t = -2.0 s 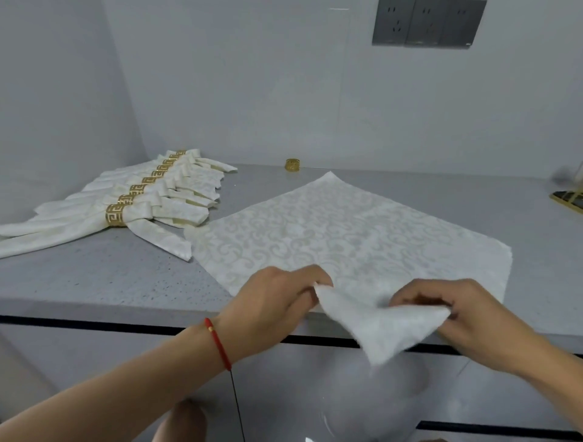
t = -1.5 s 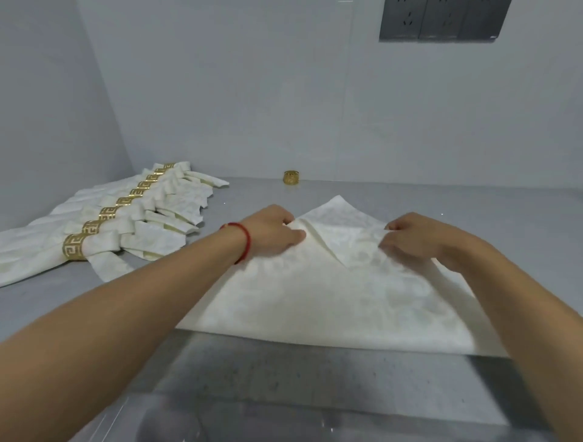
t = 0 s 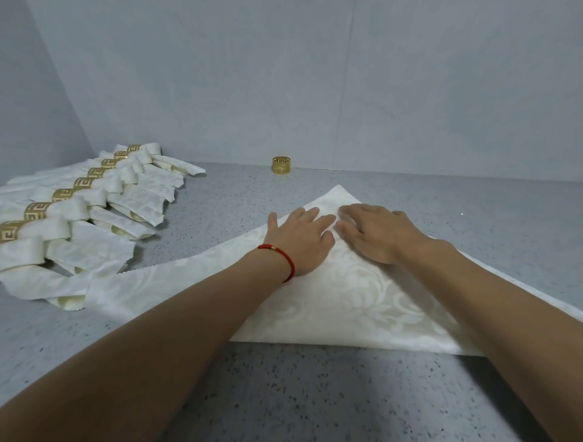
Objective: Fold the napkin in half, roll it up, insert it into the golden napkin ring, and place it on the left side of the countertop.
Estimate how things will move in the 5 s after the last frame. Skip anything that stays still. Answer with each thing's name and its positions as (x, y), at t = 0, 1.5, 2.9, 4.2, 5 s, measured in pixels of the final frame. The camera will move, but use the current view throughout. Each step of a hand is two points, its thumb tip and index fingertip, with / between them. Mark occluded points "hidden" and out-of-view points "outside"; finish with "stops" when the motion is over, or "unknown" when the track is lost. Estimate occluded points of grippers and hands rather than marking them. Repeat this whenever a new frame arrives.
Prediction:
white patterned cloth napkin: (337, 283) (301, 351) (316, 348) stops
left hand: (326, 228)/(334, 216) (285, 268)/(295, 245) (302, 226)/(301, 229) (288, 232)/(299, 231) (281, 243)/(295, 251)
right hand: (341, 219)/(345, 222) (306, 221)/(324, 233) (324, 232)/(321, 233) (330, 235)/(322, 236) (335, 245)/(327, 248)

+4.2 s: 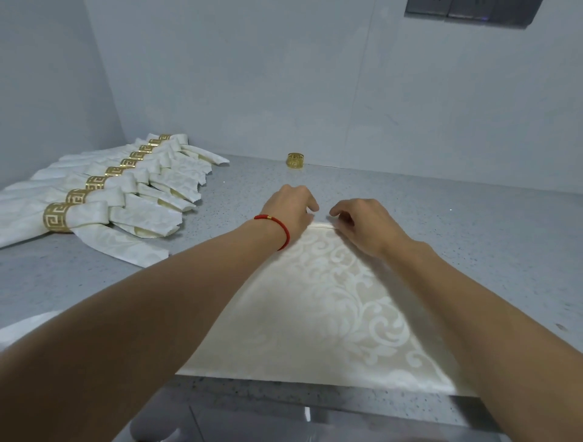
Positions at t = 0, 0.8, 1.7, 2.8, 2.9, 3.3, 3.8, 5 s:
left hand: (305, 213)/(314, 213) (299, 221)/(311, 227) (287, 227)/(305, 236) (282, 238)/(292, 252) (283, 237)/(294, 247) (282, 243)/(294, 249) (280, 257)/(293, 261) (269, 276)/(286, 279)
right hand: (340, 217)/(333, 218) (345, 225)/(337, 228) (355, 251)/(352, 246) (360, 245)/(351, 251) (353, 247)/(353, 250) (366, 248)/(354, 243) (366, 260)/(363, 266) (369, 289)/(364, 282)

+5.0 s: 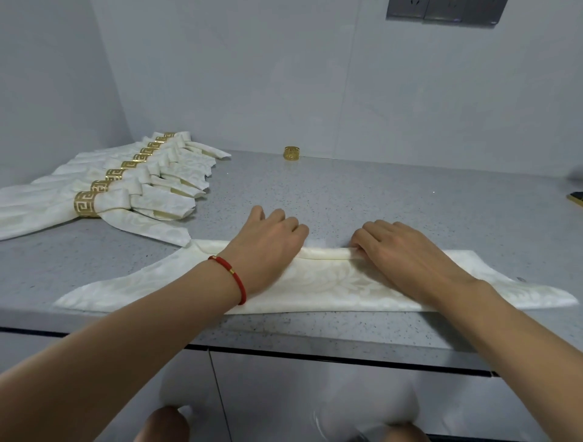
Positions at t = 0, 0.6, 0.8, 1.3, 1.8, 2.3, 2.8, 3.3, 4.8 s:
white patterned cloth napkin: (323, 278) (322, 282) (325, 283) (323, 280) (320, 284) (325, 296) (292, 297) (291, 295) (312, 280)
left hand: (275, 247)/(289, 248) (289, 255)/(292, 255) (281, 260)/(299, 266) (269, 263)/(291, 261) (288, 269)/(294, 265) (275, 314)/(286, 307) (273, 293)/(282, 290) (278, 289)/(274, 284) (272, 275)/(264, 275)
right hand: (360, 255)/(356, 249) (358, 262)/(358, 257) (365, 269)/(359, 263) (357, 269)/(351, 262) (359, 274)/(352, 270) (369, 302)/(366, 300) (297, 279)/(300, 248) (291, 284)/(300, 246) (336, 274)/(359, 280)

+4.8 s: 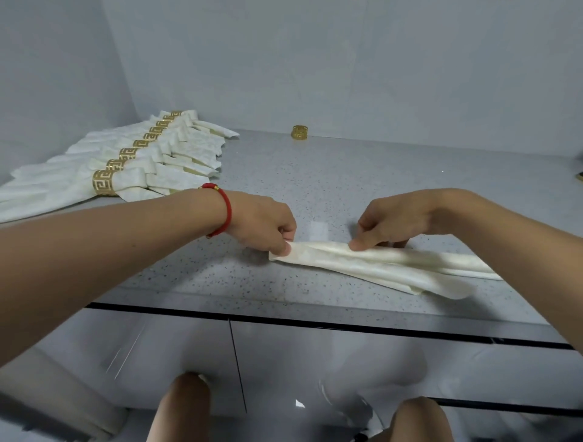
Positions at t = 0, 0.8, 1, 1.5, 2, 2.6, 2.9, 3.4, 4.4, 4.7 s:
white patterned cloth napkin: (328, 254) (319, 248) (319, 247) (308, 247) (304, 237) (311, 221) (307, 211) (292, 173) (283, 165) (286, 168)
golden napkin ring: (299, 132) (299, 132) (299, 132) (299, 132) (299, 132) (299, 132) (299, 132) (299, 132) (365, 150) (371, 163)
left hand: (289, 249)/(281, 250) (280, 242)/(273, 236) (278, 240)/(270, 237) (277, 240)/(277, 242) (297, 241)/(282, 232) (312, 223)/(298, 223) (299, 210)/(297, 205) (281, 171)/(282, 166) (273, 166)/(273, 167) (272, 174)/(273, 173)
right hand: (351, 248)/(373, 254) (341, 230)/(339, 246) (364, 238)/(341, 250) (329, 246)/(340, 246) (315, 237)/(308, 213) (314, 217)/(299, 214) (316, 214)/(313, 204) (300, 165)/(291, 165) (365, 145)/(363, 158) (369, 163)/(378, 162)

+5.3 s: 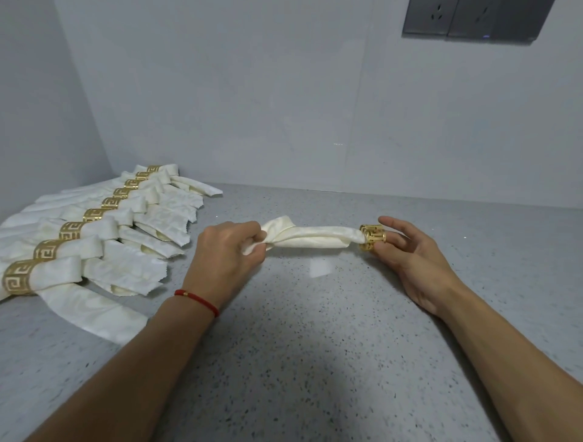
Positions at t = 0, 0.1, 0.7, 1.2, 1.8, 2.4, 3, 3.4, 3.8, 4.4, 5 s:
white patterned cloth napkin: (276, 234) (278, 236) (274, 233) (277, 238) (274, 226) (268, 221) (270, 236) (269, 237) (271, 237) (301, 245) (305, 233)
golden napkin ring: (372, 237) (368, 237) (364, 241) (357, 249) (363, 246) (353, 245) (375, 238) (377, 241) (360, 248) (327, 253) (327, 235)
left hand: (262, 245)/(261, 242) (262, 245)/(262, 241) (257, 245)/(256, 238) (261, 247)/(261, 242) (261, 238)/(258, 232) (258, 234)/(255, 231) (254, 247)/(254, 242) (257, 244)/(251, 241) (257, 246)/(255, 242) (285, 255)/(285, 256) (290, 243)/(287, 246)
right hand: (375, 249)/(378, 221) (374, 250)/(372, 220) (370, 265)/(366, 232) (363, 267)/(356, 236) (362, 264)/(360, 234) (354, 264)/(362, 232) (372, 256)/(392, 214) (375, 259)/(382, 218) (361, 261)/(355, 225) (324, 270)/(331, 229) (327, 248)/(336, 236)

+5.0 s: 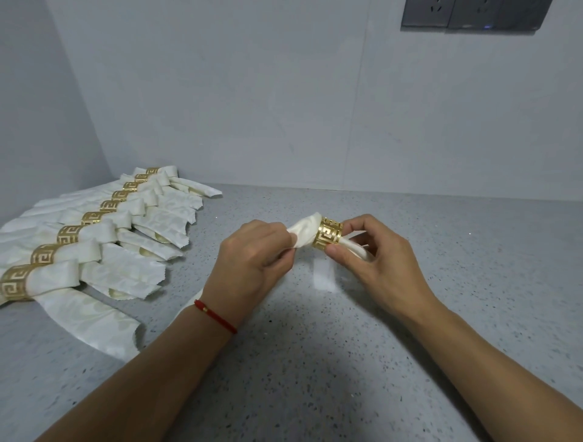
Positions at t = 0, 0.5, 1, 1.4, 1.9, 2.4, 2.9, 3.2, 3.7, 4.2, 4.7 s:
white patterned cloth napkin: (305, 232) (312, 237) (318, 239) (316, 245) (322, 252) (318, 268) (314, 277) (312, 276) (281, 268) outside (6, 315)
golden napkin ring: (327, 234) (336, 237) (342, 239) (337, 244) (300, 255) (316, 268) (314, 276) (312, 275) (281, 266) outside (5, 312)
left hand: (289, 243)/(286, 246) (294, 243)/(291, 247) (299, 245)/(297, 250) (299, 250)/(300, 251) (327, 266)/(314, 244) (304, 267)/(304, 254) (295, 277)/(295, 245) (292, 264)/(294, 252) (261, 260)/(259, 225) outside outside
right hand: (328, 247)/(337, 235) (337, 240)/(334, 239) (336, 239)/(336, 236) (334, 244)/(336, 245) (340, 249)/(342, 245) (339, 255)/(334, 260) (330, 270)/(347, 275) (325, 270)/(320, 260) (290, 255)/(297, 264) outside/(55, 291) (26, 305)/(60, 298)

